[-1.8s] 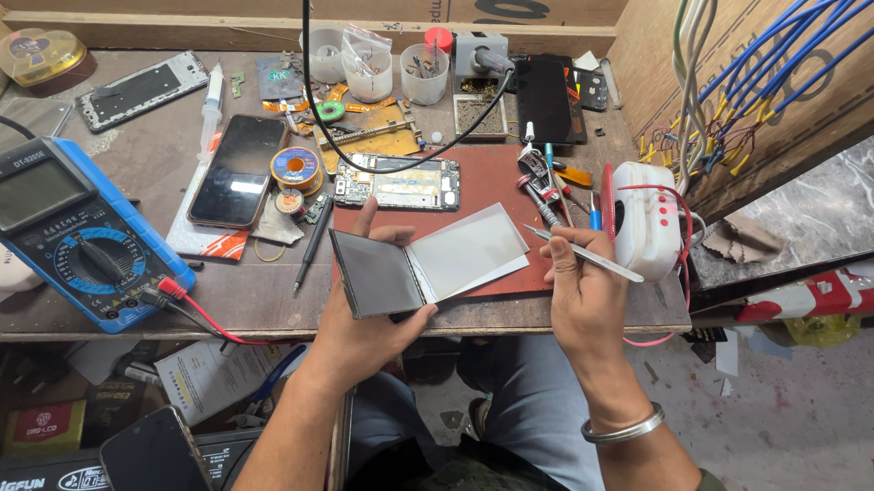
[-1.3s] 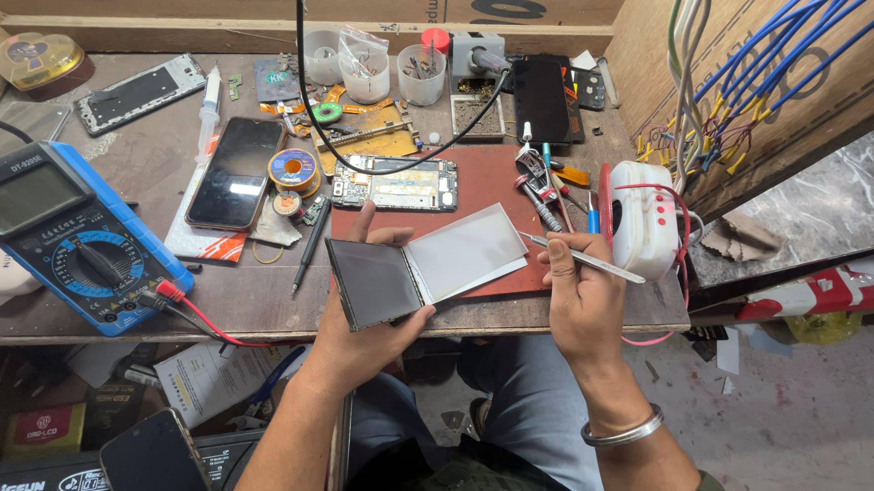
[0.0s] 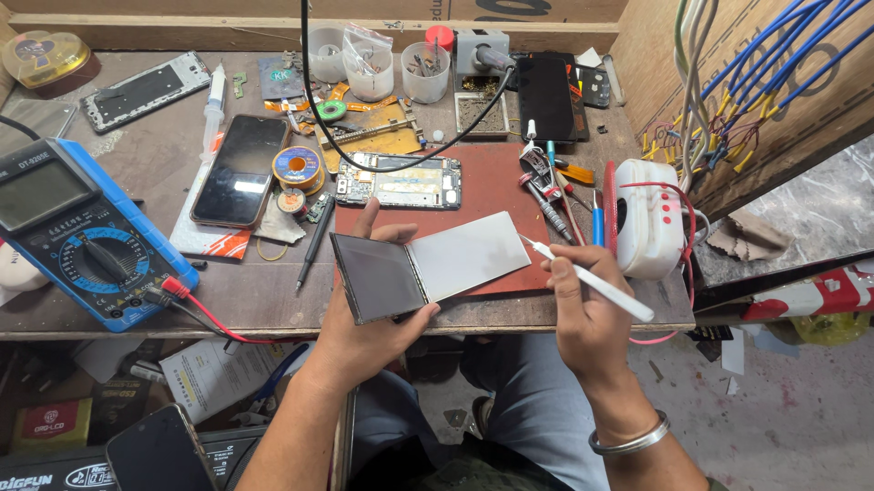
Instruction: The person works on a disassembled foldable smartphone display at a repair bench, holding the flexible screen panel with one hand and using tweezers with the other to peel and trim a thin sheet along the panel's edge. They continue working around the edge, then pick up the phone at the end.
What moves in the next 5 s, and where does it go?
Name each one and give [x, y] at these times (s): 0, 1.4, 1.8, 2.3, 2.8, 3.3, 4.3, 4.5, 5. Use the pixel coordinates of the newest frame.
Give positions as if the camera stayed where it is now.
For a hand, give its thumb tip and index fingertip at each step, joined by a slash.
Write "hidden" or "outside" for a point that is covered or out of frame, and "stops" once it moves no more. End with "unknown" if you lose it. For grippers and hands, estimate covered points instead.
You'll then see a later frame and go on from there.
metal tweezers: [587, 278] [476, 309] [477, 308] [478, 309] [510, 270] [503, 268] [481, 261] [528, 253] [565, 261]
left hand: [436, 309]/[418, 264] [435, 314]/[420, 285] [435, 316]/[420, 268] [438, 315]/[402, 226] [438, 314]/[399, 221] [434, 314]/[382, 208] stops
right hand: [560, 261]/[556, 251] [452, 303]/[450, 283] [453, 302]/[450, 281] [454, 302]/[454, 282] [488, 271]/[489, 250] [476, 266]/[481, 243] [452, 262]/[450, 249] [497, 244]/[497, 228] [548, 251]/[542, 233]

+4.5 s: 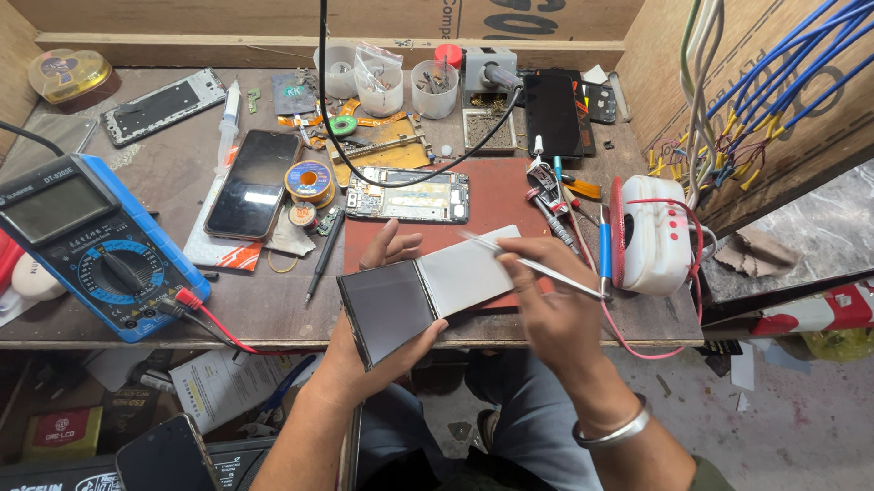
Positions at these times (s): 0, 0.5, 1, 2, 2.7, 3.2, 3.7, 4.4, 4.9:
metal tweezers: [535, 267] [572, 275] [571, 275] [569, 277] [571, 278] [538, 317] [525, 341] stops
right hand: [504, 258]/[504, 242] [555, 265]/[549, 247] [552, 265]/[548, 249] [550, 268]/[546, 252] [552, 269]/[548, 252] [514, 311]/[512, 294] [500, 340]/[496, 328] stops

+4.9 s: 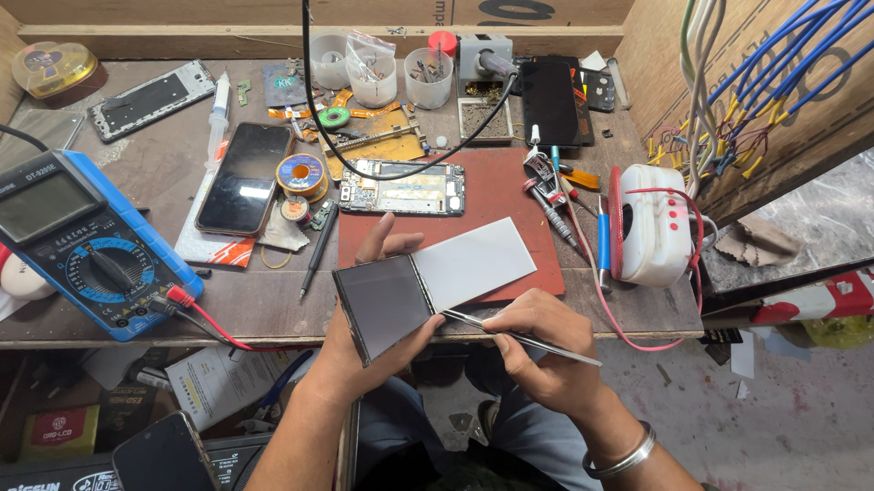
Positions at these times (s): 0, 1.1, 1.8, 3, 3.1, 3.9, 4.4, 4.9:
metal tweezers: [523, 338] [519, 335] [601, 309] stops
left hand: [441, 320]/[388, 215] [441, 321]/[389, 215] [448, 325]/[390, 214] [438, 315]/[422, 277] [438, 315]/[422, 277] [438, 315]/[419, 292] stops
right hand: [498, 339]/[492, 323] [495, 335]/[488, 322] [574, 293]/[576, 284] [564, 301]/[563, 294] [563, 301]/[562, 294] [564, 302]/[563, 293] [562, 301]/[561, 294] [569, 290]/[573, 284]

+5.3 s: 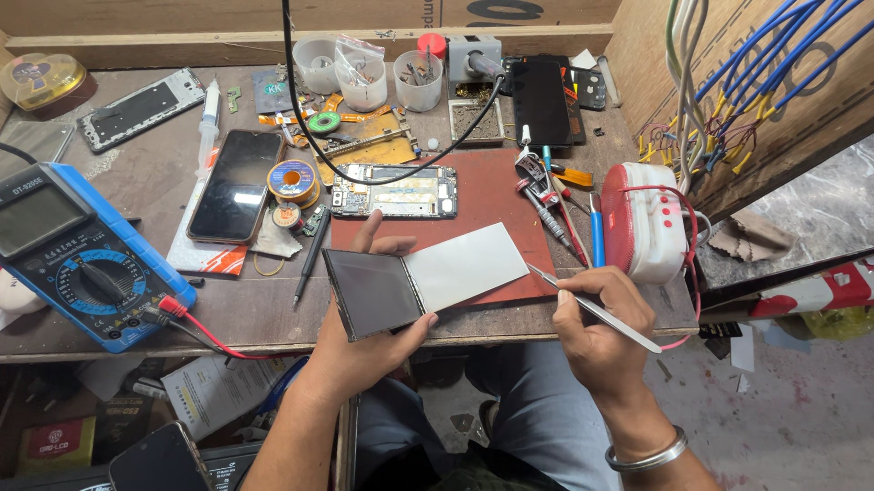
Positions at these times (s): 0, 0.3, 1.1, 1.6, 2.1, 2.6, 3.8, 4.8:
metal tweezers: [594, 308] [593, 308] [589, 306] [581, 288] [566, 268] [566, 279] [497, 333] [508, 329]
left hand: [434, 317]/[416, 293] [435, 318]/[414, 299] [435, 318]/[416, 296] [434, 318]/[415, 299] [434, 319]/[414, 295] [435, 318]/[414, 297] [431, 326]/[373, 210] [423, 324]/[355, 207]
right hand: [564, 290]/[568, 285] [563, 291]/[567, 284] [562, 291]/[563, 284] [552, 274]/[555, 266] [541, 256]/[542, 249] [538, 264]/[546, 255] [472, 329]/[469, 314] [479, 325]/[480, 313]

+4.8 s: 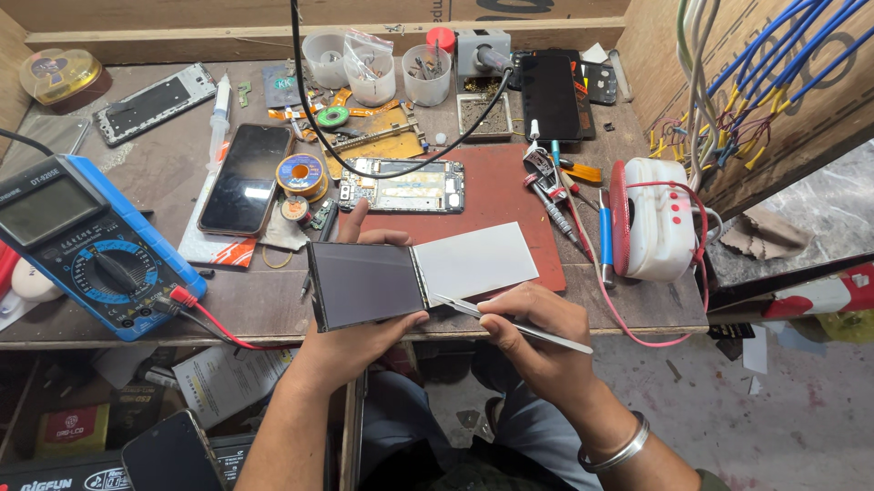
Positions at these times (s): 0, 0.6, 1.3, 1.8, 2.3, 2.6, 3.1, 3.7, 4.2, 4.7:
metal tweezers: [513, 325] [506, 329] [504, 349] [496, 358] [487, 366] [483, 363] [478, 365] [471, 356] [466, 346] [458, 329]
right hand: [484, 320]/[486, 309] [475, 324]/[480, 316] [474, 335]/[481, 331] [460, 341]/[471, 335] [451, 351]/[460, 340] [450, 346]/[462, 335] [446, 343]/[458, 333] [439, 333]/[450, 322] [434, 320]/[446, 310] [426, 305]/[437, 297]

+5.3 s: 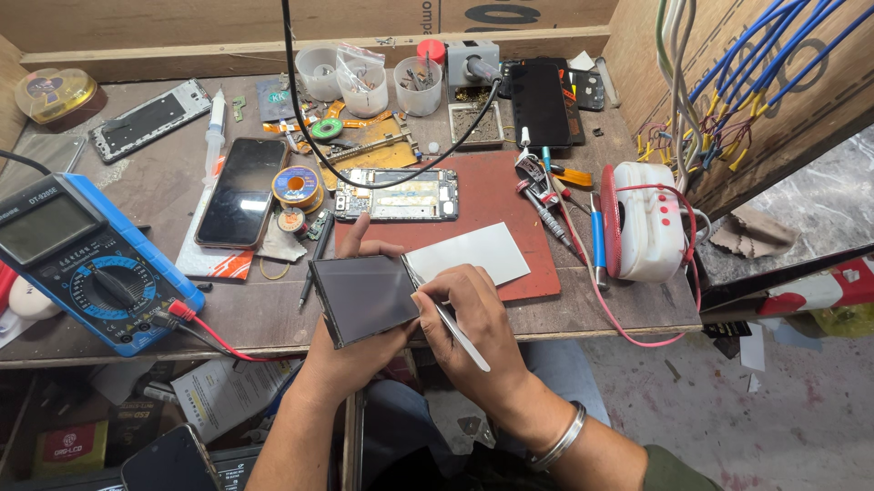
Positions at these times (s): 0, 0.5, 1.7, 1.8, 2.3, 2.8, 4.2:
metal tweezers: [449, 322] [446, 317] [500, 358] stops
left hand: [424, 315]/[413, 295] [422, 312]/[408, 267] [430, 323]/[363, 210] [431, 325]/[362, 210] [434, 328]/[362, 212] [435, 326]/[364, 214] [438, 325]/[355, 211]
right hand: [418, 299]/[429, 291] [414, 293]/[427, 284] [464, 338]/[474, 330] stops

